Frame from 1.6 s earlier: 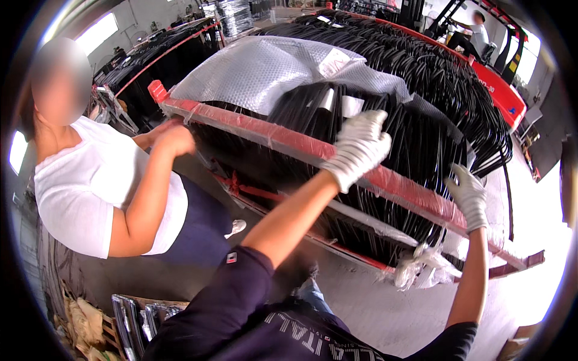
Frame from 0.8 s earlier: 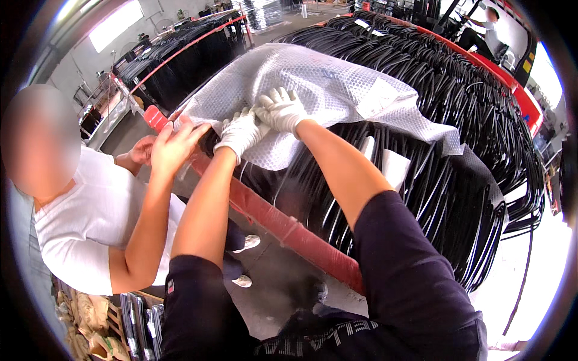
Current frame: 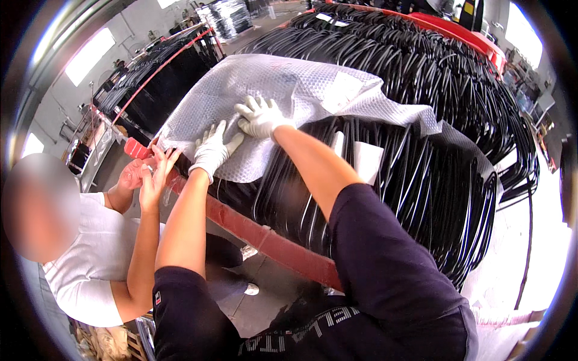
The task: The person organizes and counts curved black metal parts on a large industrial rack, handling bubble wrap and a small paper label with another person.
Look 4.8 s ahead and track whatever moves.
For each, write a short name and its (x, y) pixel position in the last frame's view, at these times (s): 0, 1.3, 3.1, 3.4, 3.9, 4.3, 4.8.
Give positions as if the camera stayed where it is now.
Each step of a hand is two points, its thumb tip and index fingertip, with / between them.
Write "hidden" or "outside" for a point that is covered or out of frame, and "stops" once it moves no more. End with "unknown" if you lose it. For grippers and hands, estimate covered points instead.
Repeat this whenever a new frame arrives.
left hand: (244, 137)/(222, 120) (419, 279)/(405, 266) (400, 246)/(387, 205) (398, 233)/(380, 195) (375, 160)/(352, 137) (325, 163)/(313, 148) (447, 287)/(449, 269)
right hand: (242, 122)/(242, 107) (465, 278)/(475, 265) (458, 282)/(464, 274) (456, 280)/(463, 273) (452, 279)/(456, 271) (336, 162)/(335, 129) (470, 298)/(478, 282)

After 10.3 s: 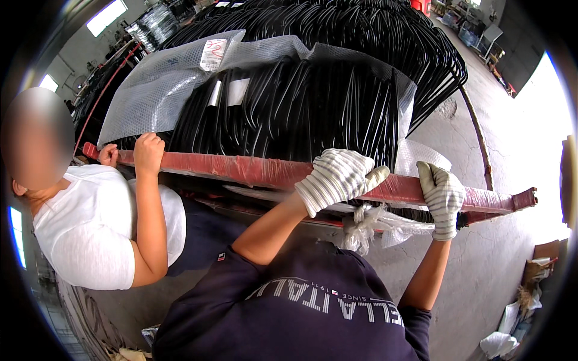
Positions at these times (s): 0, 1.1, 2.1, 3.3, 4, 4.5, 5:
left hand: (382, 172)/(364, 168) (381, 174)/(365, 167) (382, 171)/(364, 167) (373, 163)/(366, 153) (343, 151)/(331, 134) (350, 150)/(332, 123) (351, 150)/(339, 153)
right hand: (424, 164)/(425, 166) (423, 164)/(425, 170) (423, 163)/(425, 168) (393, 151)/(395, 146) (366, 145)/(370, 128) (357, 155)/(376, 127) (358, 155)/(369, 135)

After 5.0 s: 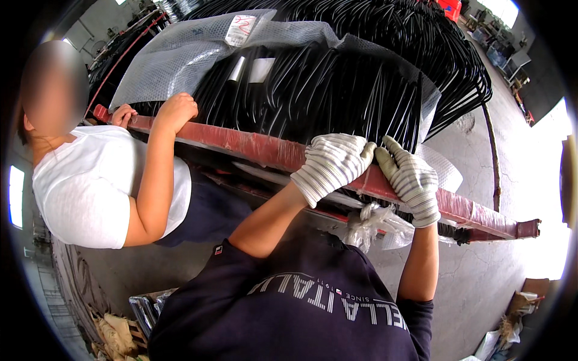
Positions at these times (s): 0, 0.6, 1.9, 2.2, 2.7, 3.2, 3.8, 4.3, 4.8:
left hand: (371, 146)/(358, 147) (370, 148)/(368, 105) (370, 153)/(368, 138) (366, 152)/(347, 150) (375, 153)/(358, 159) (374, 150)/(366, 134) (347, 81)/(331, 60) (377, 147)/(370, 133) (381, 155)/(371, 148)
right hand: (378, 151)/(391, 134) (378, 148)/(384, 163) (378, 147)/(393, 118) (405, 91)/(443, 34) (384, 128)/(392, 99) (382, 146)/(382, 133) (361, 75)/(366, 47) (388, 142)/(396, 128) (393, 157)/(392, 151)

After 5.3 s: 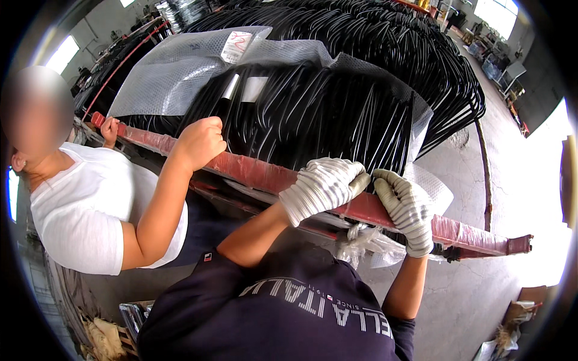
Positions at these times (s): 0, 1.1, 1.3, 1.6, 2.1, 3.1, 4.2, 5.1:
left hand: (366, 177)/(358, 171) (361, 181)/(372, 153) (362, 179)/(372, 152) (360, 180)/(372, 148) (364, 181)/(377, 135) (361, 182)/(344, 181) (365, 182)/(357, 159) (365, 185)/(362, 169)
right hand: (378, 181)/(378, 176) (377, 183)/(379, 164) (376, 183)/(379, 163) (373, 189)/(377, 158) (375, 188)/(390, 142) (369, 155)/(364, 143) (353, 150)/(359, 148) (367, 165)/(374, 164)

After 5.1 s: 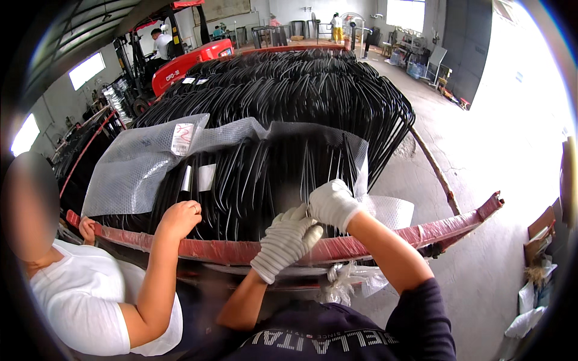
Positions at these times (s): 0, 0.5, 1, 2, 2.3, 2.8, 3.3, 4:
left hand: (320, 232)/(314, 220) (319, 233)/(316, 220) (316, 229)/(316, 214) (316, 230)/(326, 207) (313, 231)/(323, 212) (313, 227)/(316, 221) (312, 229)/(308, 225) (316, 230)/(310, 224)
right hand: (318, 215)/(324, 211) (318, 225)/(326, 228) (315, 226)/(324, 227) (317, 225)/(325, 225) (314, 227)/(324, 225) (312, 226)/(325, 230) (316, 226)/(319, 224) (317, 225)/(320, 224)

